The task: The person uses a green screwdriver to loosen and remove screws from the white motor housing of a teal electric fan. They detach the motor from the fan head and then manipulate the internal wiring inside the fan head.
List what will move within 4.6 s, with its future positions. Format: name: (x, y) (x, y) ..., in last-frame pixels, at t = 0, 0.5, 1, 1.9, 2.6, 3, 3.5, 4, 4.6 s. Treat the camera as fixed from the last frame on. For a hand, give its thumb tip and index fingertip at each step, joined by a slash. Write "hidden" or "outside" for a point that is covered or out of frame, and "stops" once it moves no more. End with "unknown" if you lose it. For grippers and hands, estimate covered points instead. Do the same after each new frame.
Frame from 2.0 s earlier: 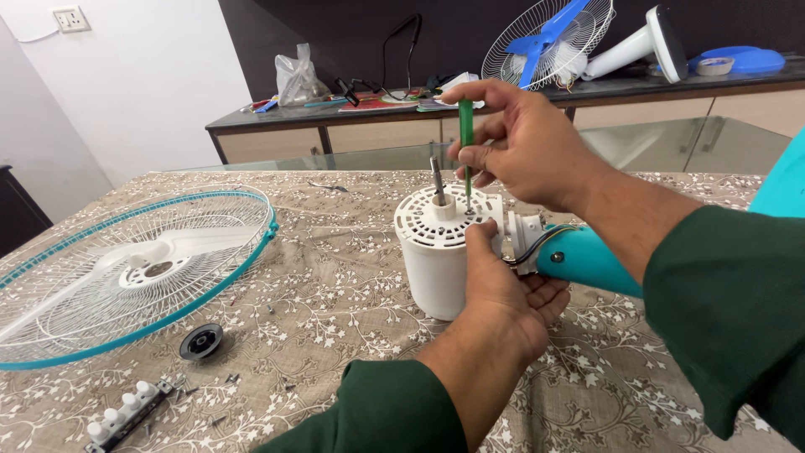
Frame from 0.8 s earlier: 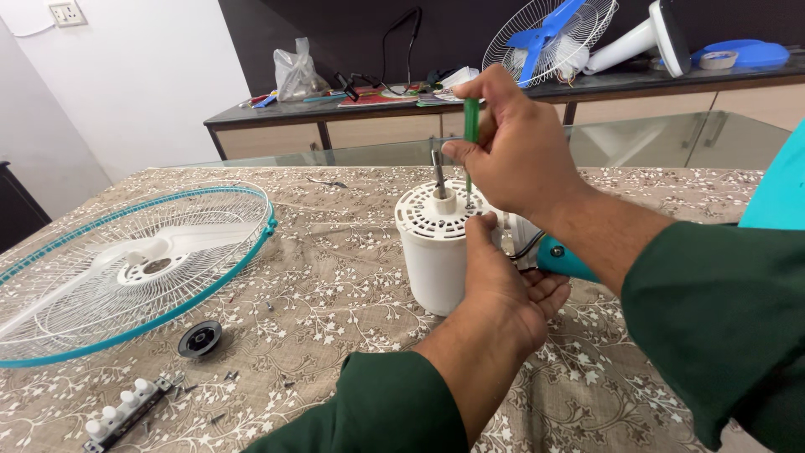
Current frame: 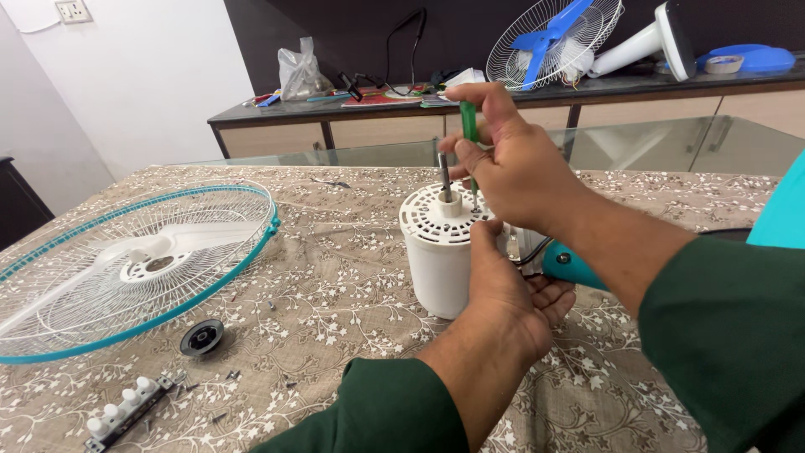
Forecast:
green screwdriver: (470, 136) (488, 142) (475, 141) (474, 139) (469, 134) (476, 137) (465, 139) (460, 139) (467, 137)
right hand: (459, 151)/(456, 101) (462, 154)/(474, 102) (468, 151)/(465, 99) (455, 148)/(462, 103) (462, 142)/(450, 95) (451, 157)/(462, 105) (447, 154)/(456, 104) (454, 151)/(439, 100) (459, 148)/(451, 99)

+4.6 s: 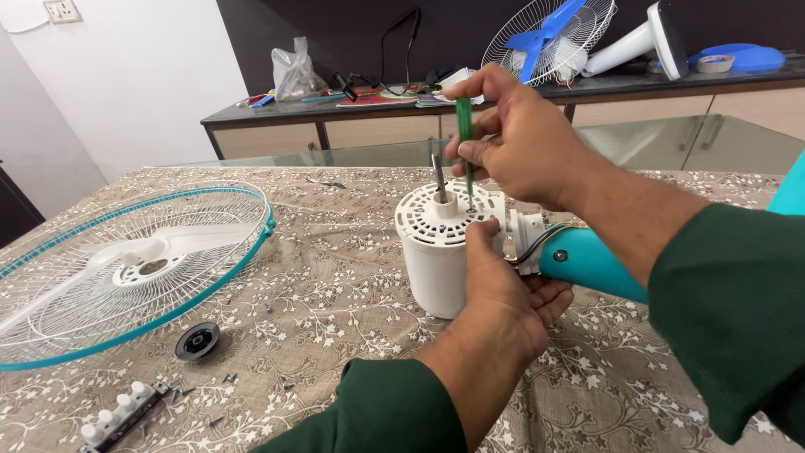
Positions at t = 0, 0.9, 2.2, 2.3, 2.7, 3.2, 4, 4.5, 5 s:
green screwdriver: (465, 137) (486, 139) (645, 327) (646, 325) (640, 318) (648, 324) (652, 312) (659, 318) (652, 320)
teal fan body with white motor housing: (596, 260) (589, 266) (637, 263) (636, 263) (636, 261) (637, 264) (641, 250) (649, 257) (648, 254)
left hand: (488, 220)/(543, 249) (488, 216)/(543, 249) (539, 245)/(551, 298) (588, 293)/(552, 300) (537, 266)/(532, 193) (525, 260)/(538, 226) (545, 268)/(551, 198) (560, 230)/(560, 210) (578, 227)/(538, 223)
right hand: (458, 149)/(449, 99) (469, 153)/(484, 92) (672, 237)/(640, 264) (688, 228)/(645, 264) (667, 227)/(647, 256) (664, 230)/(656, 265) (664, 209)/(664, 247) (672, 219)/(663, 255) (663, 221)/(657, 256)

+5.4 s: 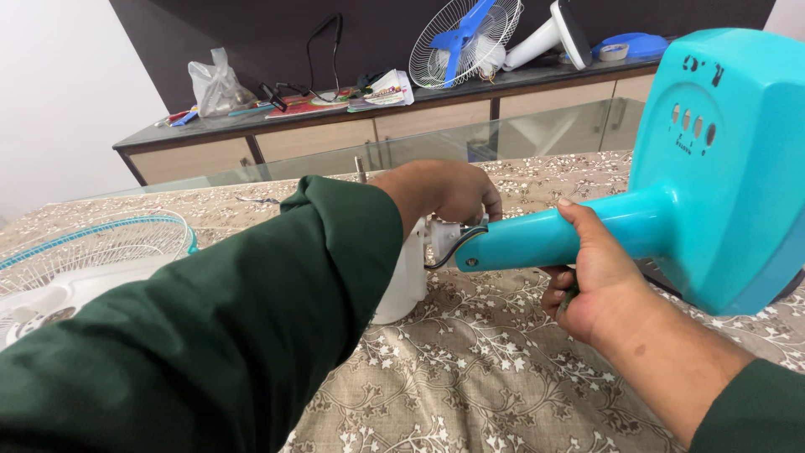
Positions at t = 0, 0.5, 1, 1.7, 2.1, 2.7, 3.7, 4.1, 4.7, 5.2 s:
green screwdriver: (567, 297) (565, 304) (565, 304) (563, 306) (564, 306) (563, 309) (563, 307) (562, 308) (558, 314) (559, 316)
teal fan body with white motor housing: (557, 237) (551, 245) (551, 245) (550, 245) (550, 246) (548, 246) (547, 243) (547, 245) (545, 251) (543, 252)
left hand: (473, 222)/(494, 224) (479, 227)/(450, 224) (483, 208)/(488, 211) (503, 205)/(483, 221) (453, 213)/(484, 223) (481, 211)/(460, 225) (483, 220)/(462, 227) (467, 208)/(465, 224) (461, 227)/(469, 236) (470, 210)/(461, 218)
right hand: (565, 204)/(567, 236) (567, 211)/(564, 242) (566, 213)/(565, 243) (568, 215)/(560, 244) (566, 216)/(559, 245) (564, 216)/(558, 246) (565, 213)/(558, 246) (565, 216)/(555, 247) (566, 222)/(550, 253) (565, 223)/(553, 253)

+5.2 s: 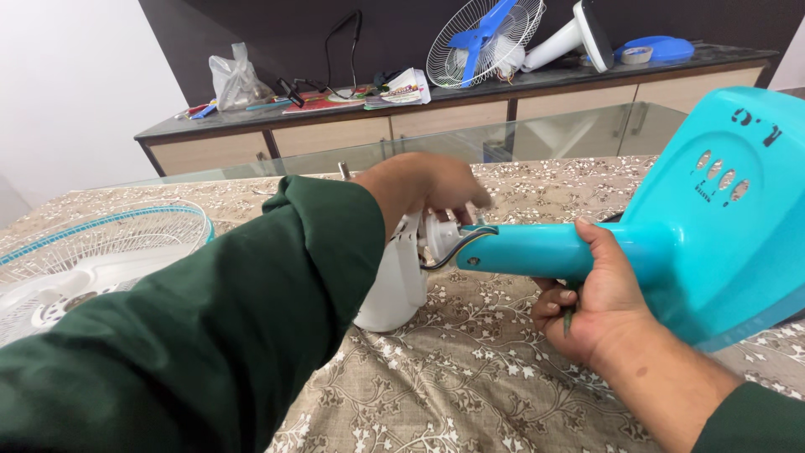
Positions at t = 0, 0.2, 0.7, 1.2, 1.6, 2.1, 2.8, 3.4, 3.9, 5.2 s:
green screwdriver: (569, 315) (570, 316) (571, 309) (573, 310) (575, 311) (530, 335) (433, 155) (404, 140) (399, 150) hidden
teal fan body with white motor housing: (556, 250) (556, 251) (558, 245) (560, 253) (559, 253) (562, 256) (505, 265) (500, 262) (501, 261) (536, 246)
left hand: (483, 207)/(475, 214) (476, 226)/(484, 225) (485, 212)/(485, 218) (481, 226)/(507, 225) (486, 229)/(473, 226) (498, 99)/(497, 99) (391, 233)/(355, 174) (389, 235)/(361, 187) (390, 235)/(362, 196) (419, 278)/(339, 231)
right hand: (579, 222)/(565, 252) (580, 223)/(565, 252) (577, 216)/(562, 248) (579, 222)/(560, 256) (579, 219)/(556, 255) (511, 243)/(499, 292) (426, 119)/(443, 106) (387, 156)/(384, 90) (384, 162)/(378, 100) (536, 280)/(510, 216)

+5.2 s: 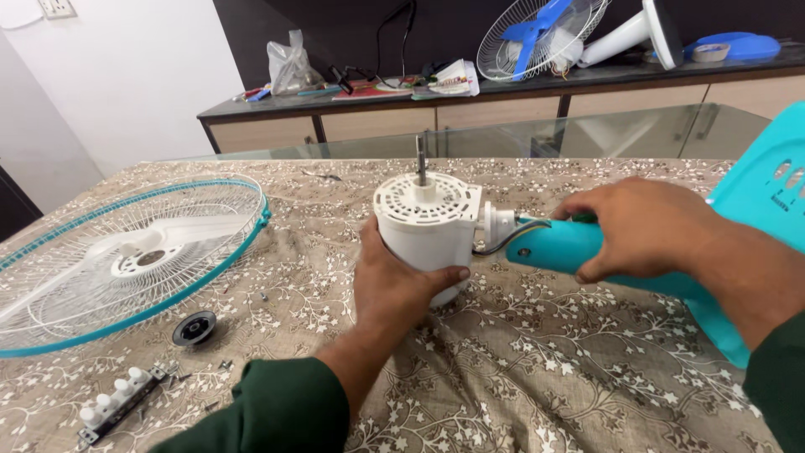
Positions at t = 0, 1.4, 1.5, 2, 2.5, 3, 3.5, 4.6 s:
green screwdriver: hidden (671, 161) (645, 194) (590, 234) (481, 294) (516, 374) (574, 381) (655, 393)
teal fan body with white motor housing: (589, 250) (521, 189) (521, 190) (507, 207) (452, 251) (428, 291) (411, 296) (425, 278)
bundle of thin coloured wires: hidden hidden hidden hidden hidden (445, 346) (427, 344) (417, 323)
left hand: (464, 272)/(387, 218) (399, 163)/(375, 177) (389, 150)/(362, 162) (384, 217)/(347, 166) (408, 311)/(418, 268) (422, 387)/(406, 351) (404, 385)/(387, 353) (402, 350)/(393, 348)
right hand: (587, 285)/(562, 216) (621, 152)/(668, 143) (607, 196)/(634, 195) (564, 237)/(572, 235) (441, 302)/(465, 286) (491, 368)/(512, 352) (559, 376)/(572, 350) (425, 352)/(425, 372)

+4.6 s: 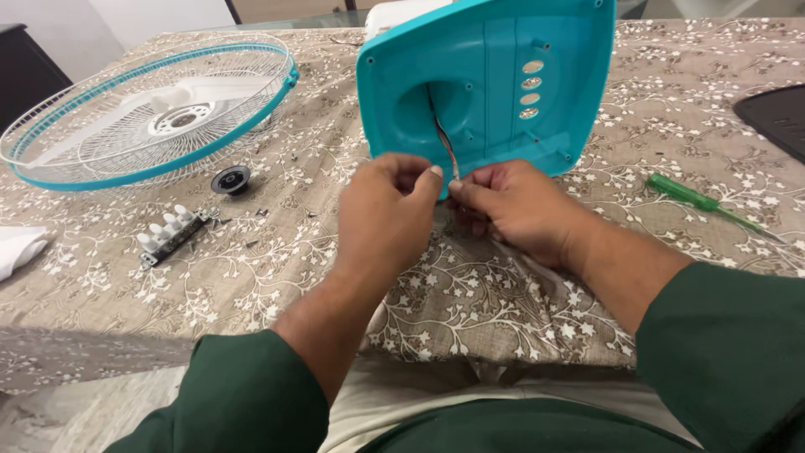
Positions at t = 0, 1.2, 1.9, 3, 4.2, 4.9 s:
bundle of thin coloured wires: (449, 151) (458, 159) (462, 161) (464, 155) (467, 151) (468, 135)
left hand: (433, 169)/(423, 172) (448, 134)/(464, 139) (443, 129)/(450, 137) (457, 126)/(464, 134) (457, 142)/(466, 164) (460, 134)/(472, 141)
right hand: (455, 185)/(453, 208) (472, 167)/(471, 191) (473, 186)/(470, 195) (470, 149)/(466, 164) (482, 167)/(476, 174) (489, 150)/(485, 145)

